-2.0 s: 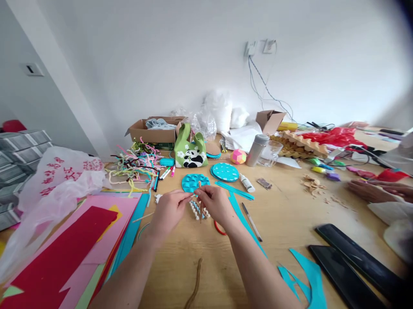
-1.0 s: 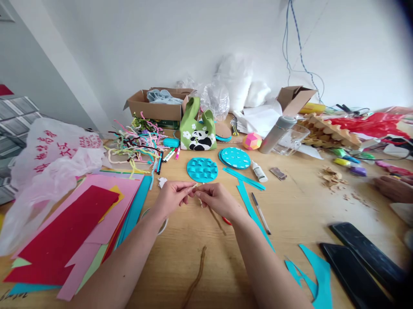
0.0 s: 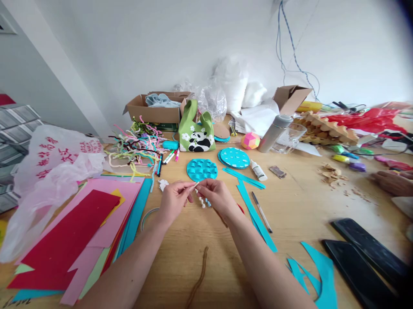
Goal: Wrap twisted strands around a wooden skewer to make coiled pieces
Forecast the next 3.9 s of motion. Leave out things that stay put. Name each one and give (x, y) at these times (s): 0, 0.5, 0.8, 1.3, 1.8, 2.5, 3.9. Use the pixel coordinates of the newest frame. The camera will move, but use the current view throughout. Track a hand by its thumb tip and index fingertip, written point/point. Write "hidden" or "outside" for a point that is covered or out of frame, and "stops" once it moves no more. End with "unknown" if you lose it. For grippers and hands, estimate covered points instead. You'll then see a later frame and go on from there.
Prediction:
brown pipe cleaner: (216, 212) (218, 214) (220, 215) (213, 212) (214, 216) (209, 213) (196, 188)

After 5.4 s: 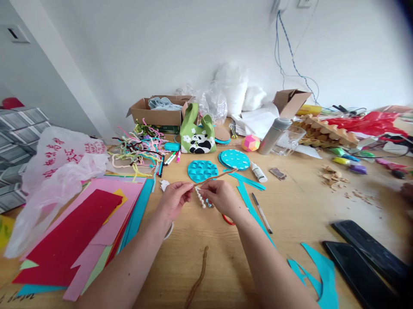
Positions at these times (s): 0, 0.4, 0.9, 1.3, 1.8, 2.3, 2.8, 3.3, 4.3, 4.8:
wooden skewer: hidden hidden (241, 198) (240, 196) (244, 202) (237, 202) (228, 193) (224, 194) (229, 201) (215, 189)
brown pipe cleaner: (216, 176) (215, 179) (212, 177) (202, 173) (203, 174) (202, 175) (201, 177) (189, 212) (204, 179) (204, 185)
left hand: (195, 184)/(194, 188) (196, 187)/(195, 187) (201, 194)/(197, 191) (201, 193)/(196, 191) (200, 194)/(196, 192) (201, 194)/(195, 192) (198, 192)/(189, 189) (187, 191)/(181, 185) (189, 190)/(196, 192) (188, 188)/(189, 194)
right hand: (200, 190)/(201, 197) (201, 191)/(200, 197) (205, 194)/(204, 198) (206, 193)/(204, 198) (203, 193)/(199, 191) (201, 191)/(198, 194) (199, 189)/(198, 196) (194, 194)/(188, 195) (194, 188)/(193, 193) (195, 186)/(192, 191)

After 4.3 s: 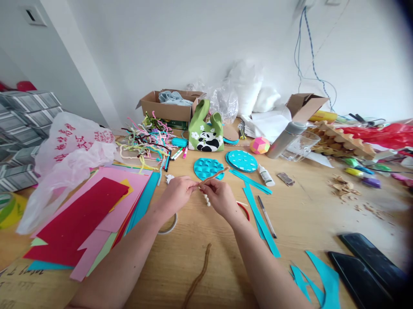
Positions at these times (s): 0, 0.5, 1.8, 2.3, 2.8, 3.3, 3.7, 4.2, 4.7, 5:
wooden skewer: (237, 202) (224, 188) (228, 164) (231, 168) (231, 171) (231, 164) (232, 161) (226, 160) (224, 158) (224, 152)
brown pipe cleaner: (212, 177) (212, 183) (223, 184) (224, 184) (223, 187) (224, 186) (224, 179) (224, 176) stops
left hand: (197, 187)/(203, 189) (195, 185)/(196, 191) (201, 180)/(202, 182) (203, 179)/(200, 188) (199, 180)/(198, 187) (203, 179)/(199, 188) (206, 179)/(206, 186) (204, 183)/(205, 184) (203, 182)/(202, 182) (208, 182)/(206, 183)
right hand: (202, 185)/(200, 190) (204, 183)/(200, 188) (207, 181)/(206, 182) (206, 181)/(204, 182) (203, 182)/(202, 184) (206, 182)/(206, 181) (209, 179)/(206, 179) (207, 181)/(206, 179) (208, 179)/(208, 181) (211, 179)/(210, 180)

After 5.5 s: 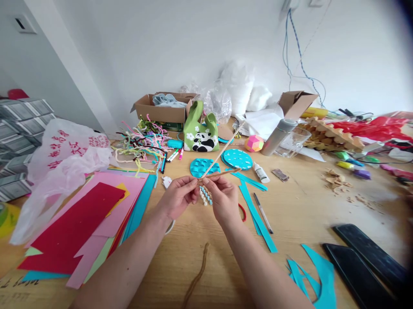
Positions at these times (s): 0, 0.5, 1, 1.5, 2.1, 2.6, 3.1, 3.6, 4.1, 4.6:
wooden skewer: (221, 153) (214, 150) (209, 151) (212, 156) (211, 155) (211, 153) (208, 154) (209, 154) (210, 154) (203, 158)
brown pipe cleaner: (219, 173) (216, 173) (216, 171) (212, 172) (211, 172) (211, 174) (208, 176) (206, 177) stops
left hand: (200, 181)/(199, 186) (199, 182)/(200, 180) (204, 184)/(203, 181) (202, 185)/(203, 184) (201, 184)/(199, 185) (204, 182)/(206, 187) (203, 184)/(205, 188) (202, 184)/(201, 185) (202, 185)/(204, 194) (206, 187)/(201, 184)

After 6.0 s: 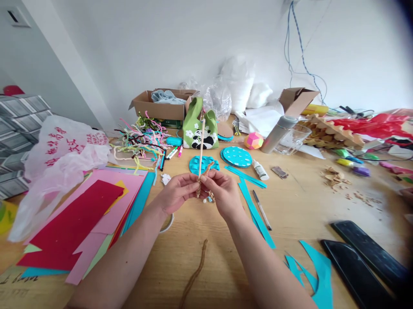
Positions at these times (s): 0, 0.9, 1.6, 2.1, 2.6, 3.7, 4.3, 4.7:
wooden skewer: (201, 154) (208, 155) (206, 157) (207, 159) (203, 158) (206, 160) (201, 161) (204, 162)
left hand: (201, 186)/(202, 184) (201, 184)/(203, 194) (202, 182)/(199, 181) (202, 182)/(202, 183) (201, 184)/(204, 187) (202, 180)/(202, 191) (204, 185)/(201, 183) (202, 181)/(201, 180)

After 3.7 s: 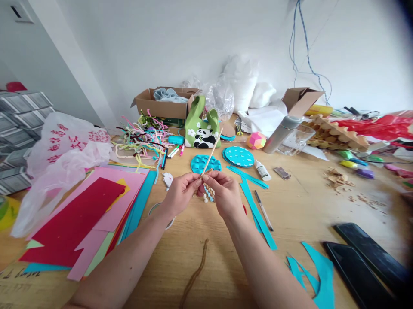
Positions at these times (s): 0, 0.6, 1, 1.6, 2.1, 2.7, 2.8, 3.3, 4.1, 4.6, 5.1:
wooden skewer: (209, 160) (203, 160) (207, 162) (211, 161) (211, 162) (208, 163) (208, 161) (210, 165) (206, 166) (198, 167) (205, 168)
brown pipe cleaner: (203, 177) (202, 177) (201, 178) (201, 178) (201, 178) (202, 179) (202, 177) (200, 177) (199, 177) (194, 176) (199, 178)
left hand: (205, 179)/(204, 191) (207, 184)/(204, 183) (204, 181)/(204, 179) (204, 181)/(204, 180) (204, 180)/(201, 181) (205, 180)/(205, 183) (205, 180)/(202, 178) (201, 179)/(199, 180) (203, 177)/(198, 184) (199, 175)/(194, 182) (203, 177)/(199, 185)

